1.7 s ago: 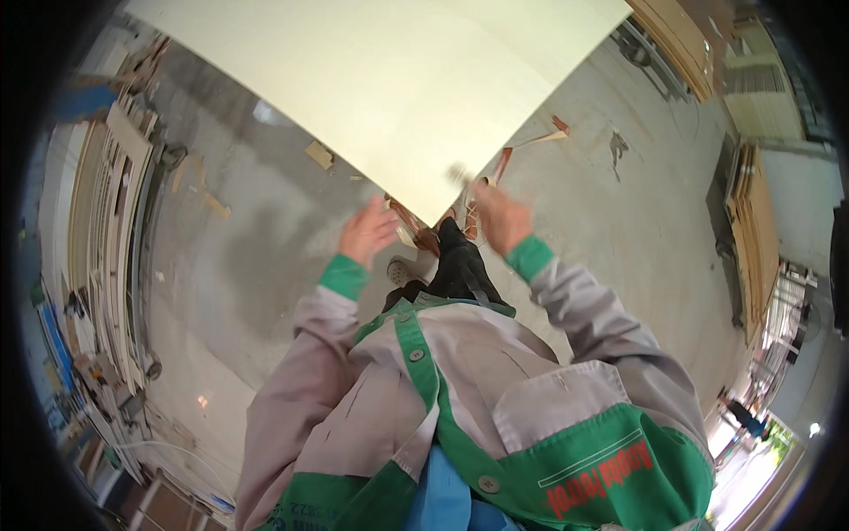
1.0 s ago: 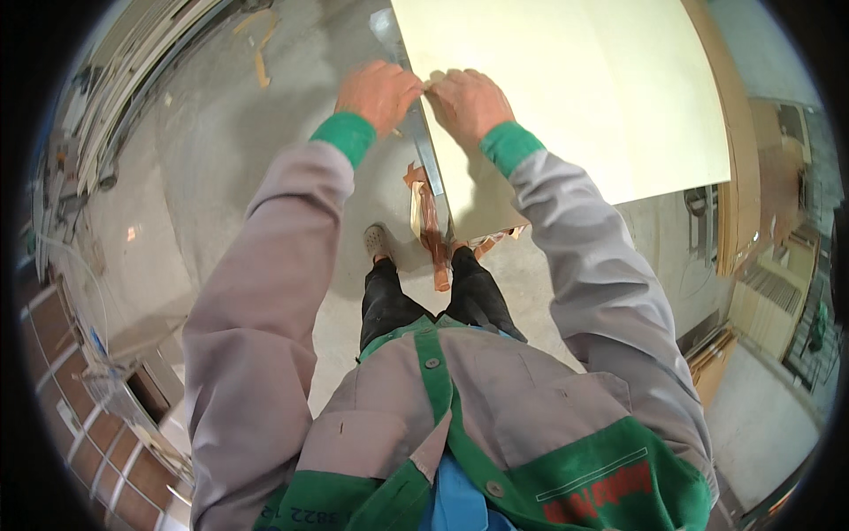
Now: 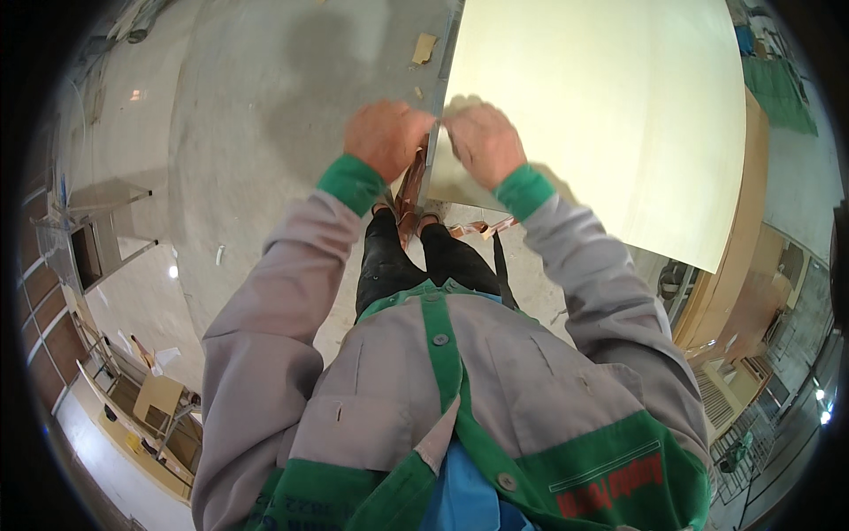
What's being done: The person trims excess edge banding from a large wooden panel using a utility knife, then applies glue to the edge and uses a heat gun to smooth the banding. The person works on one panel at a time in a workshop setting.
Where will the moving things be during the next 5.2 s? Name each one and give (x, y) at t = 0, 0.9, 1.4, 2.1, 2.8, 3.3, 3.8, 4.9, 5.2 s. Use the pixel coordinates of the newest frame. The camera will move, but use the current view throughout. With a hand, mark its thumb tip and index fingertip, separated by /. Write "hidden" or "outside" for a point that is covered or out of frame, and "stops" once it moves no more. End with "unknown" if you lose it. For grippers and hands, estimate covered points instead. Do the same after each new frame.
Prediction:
flat metal scraper blade: (439, 121) (448, 167) (443, 214) (544, 240) (332, 205) (432, 213) (511, 200) outside outside
left hand: (423, 143)/(429, 141) (433, 154)/(441, 148) (428, 220)/(432, 217) (437, 194)/(437, 184) (316, 154)/(337, 155) (371, 160)/(367, 176) (445, 200)/(433, 201) outside outside
right hand: (458, 147)/(450, 137) (474, 161)/(461, 149) (472, 226)/(458, 217) (549, 253)/(543, 257) (348, 225)/(347, 214) (418, 228)/(413, 227) (485, 194)/(486, 197) outside outside

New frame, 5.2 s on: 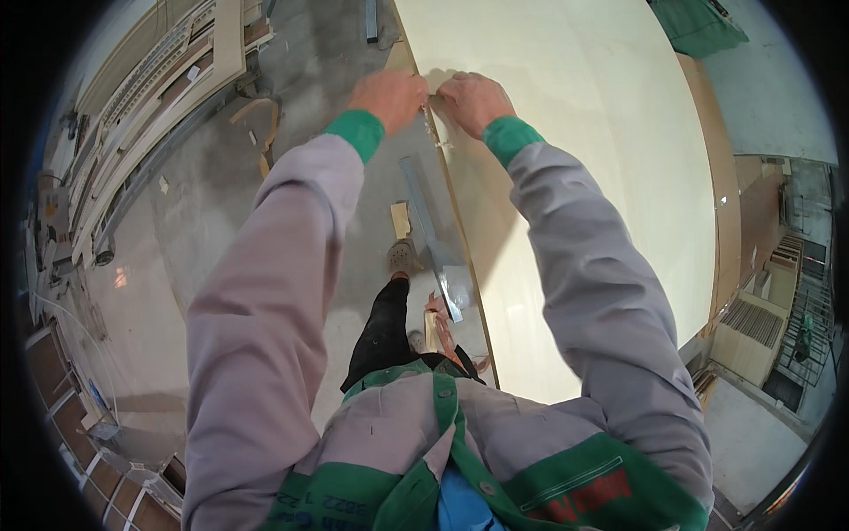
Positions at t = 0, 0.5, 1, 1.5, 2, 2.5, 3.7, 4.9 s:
flat metal scraper blade: (432, 92) (488, 345) (577, 439) (491, 455) (444, 462) (406, 464) (416, 403) (494, 383)
left hand: (422, 97)/(416, 97) (475, 356)/(473, 355) (456, 341)/(491, 314) (505, 405)/(519, 395) (462, 449)/(453, 442) (425, 473)/(416, 454) (448, 417)/(467, 408) (505, 375)/(507, 376)
right hand: (440, 101)/(443, 100) (501, 357)/(495, 349) (564, 443)/(561, 443) (482, 461)/(480, 455) (429, 463)/(427, 456) (398, 467)/(397, 459) (403, 404)/(409, 398) (479, 382)/(485, 381)

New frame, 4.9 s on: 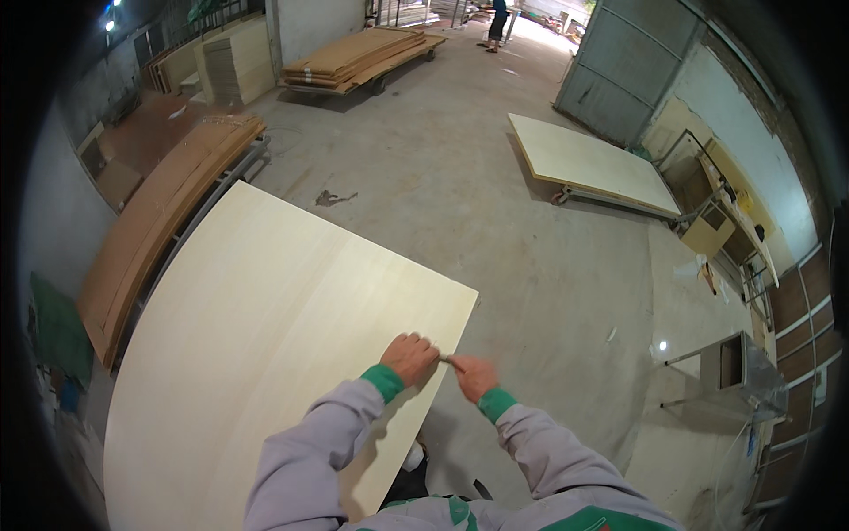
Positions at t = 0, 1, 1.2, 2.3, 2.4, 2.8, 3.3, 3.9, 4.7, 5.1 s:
flat metal scraper blade: (444, 358) (419, 398) (383, 473) outside outside outside outside outside outside outside
left hand: (431, 362)/(430, 358) (404, 397)/(404, 396) (367, 474)/(371, 472) outside outside outside outside outside unknown
right hand: (454, 367)/(449, 361) (428, 405)/(425, 397) (398, 479)/(393, 474) outside outside outside outside outside outside outside

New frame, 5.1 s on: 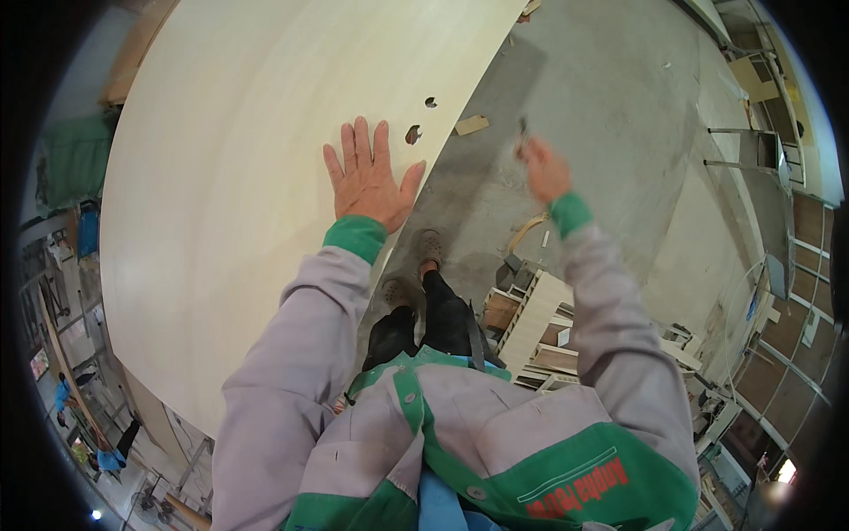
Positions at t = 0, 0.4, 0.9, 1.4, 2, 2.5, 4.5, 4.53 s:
flat metal scraper blade: (524, 130) (519, 10) (391, 201) (338, 389) (385, 256) (356, 328) (309, 482) (313, 482)
left hand: (415, 178)/(375, 130) (428, 177)/(381, 125) (324, 179)/(330, 148) (333, 402)/(339, 381) (364, 305)/(360, 284) (343, 334)/(340, 330) (303, 476)/(303, 472) (304, 480)/(303, 474)
right hand: (522, 148)/(520, 145) (530, 21)/(519, 7) (422, 223)/(401, 200) (351, 404)/(348, 398) (409, 267)/(403, 254) (368, 331)/(363, 325) (320, 479)/(317, 474) (319, 484)/(317, 480)

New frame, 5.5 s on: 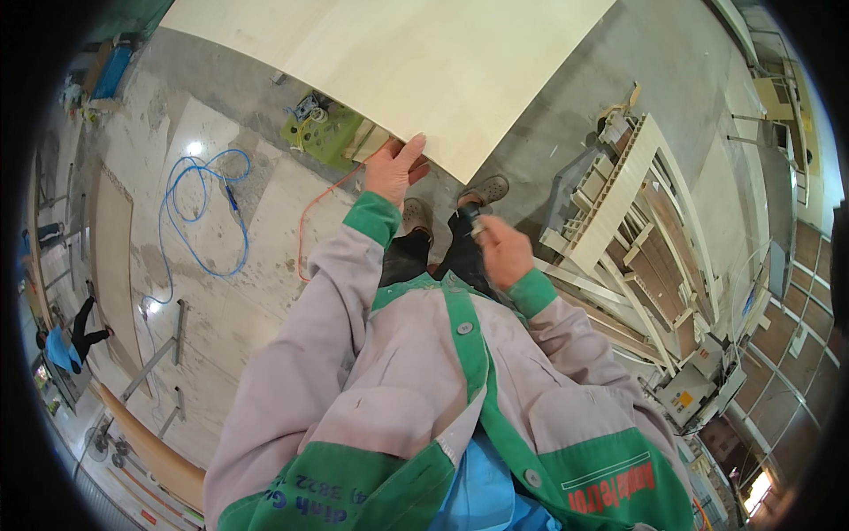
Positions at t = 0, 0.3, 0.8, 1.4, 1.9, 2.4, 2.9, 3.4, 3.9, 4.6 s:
flat metal scraper blade: (475, 220) (532, 199) (533, 171) (425, 178) (322, 246) (307, 470) outside outside hidden hidden
left hand: (414, 139)/(416, 136) (457, 169)/(453, 163) (475, 181)/(472, 183) (452, 184)/(447, 179) (317, 257)/(335, 248) (395, 329)/(391, 351) (425, 366)/(425, 363) (409, 334)/(403, 337) (439, 322)/(430, 329) (453, 318)/(452, 318)
right hand: (483, 238)/(475, 220) (531, 201)/(527, 199) (532, 174)/(529, 181) (454, 195)/(454, 202) (334, 229)/(345, 227) (308, 454)/(314, 451) outside outside outside (253, 73)/(240, 76)

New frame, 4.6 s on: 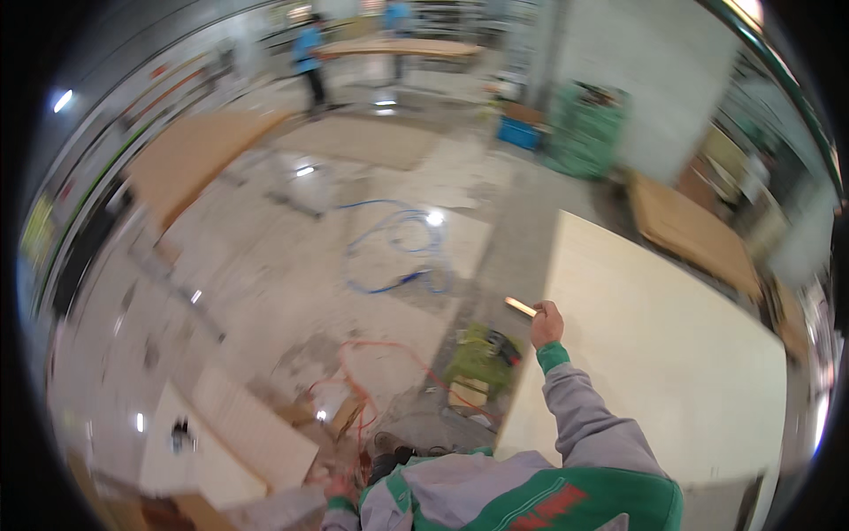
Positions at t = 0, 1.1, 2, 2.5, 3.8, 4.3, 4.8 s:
left hand: (349, 479)/(347, 478) (296, 394)/(292, 392) (319, 201)/(320, 200) (299, 203)/(298, 206) (339, 122)/(336, 126) (390, 97)/(389, 100) (389, 108)/(388, 109)
right hand: (534, 311)/(531, 301) (590, 375)/(601, 381) (370, 162)/(376, 162) (416, 180)/(427, 185) (408, 120)/(412, 127) (372, 140)/(374, 145) (392, 135)/(391, 143)

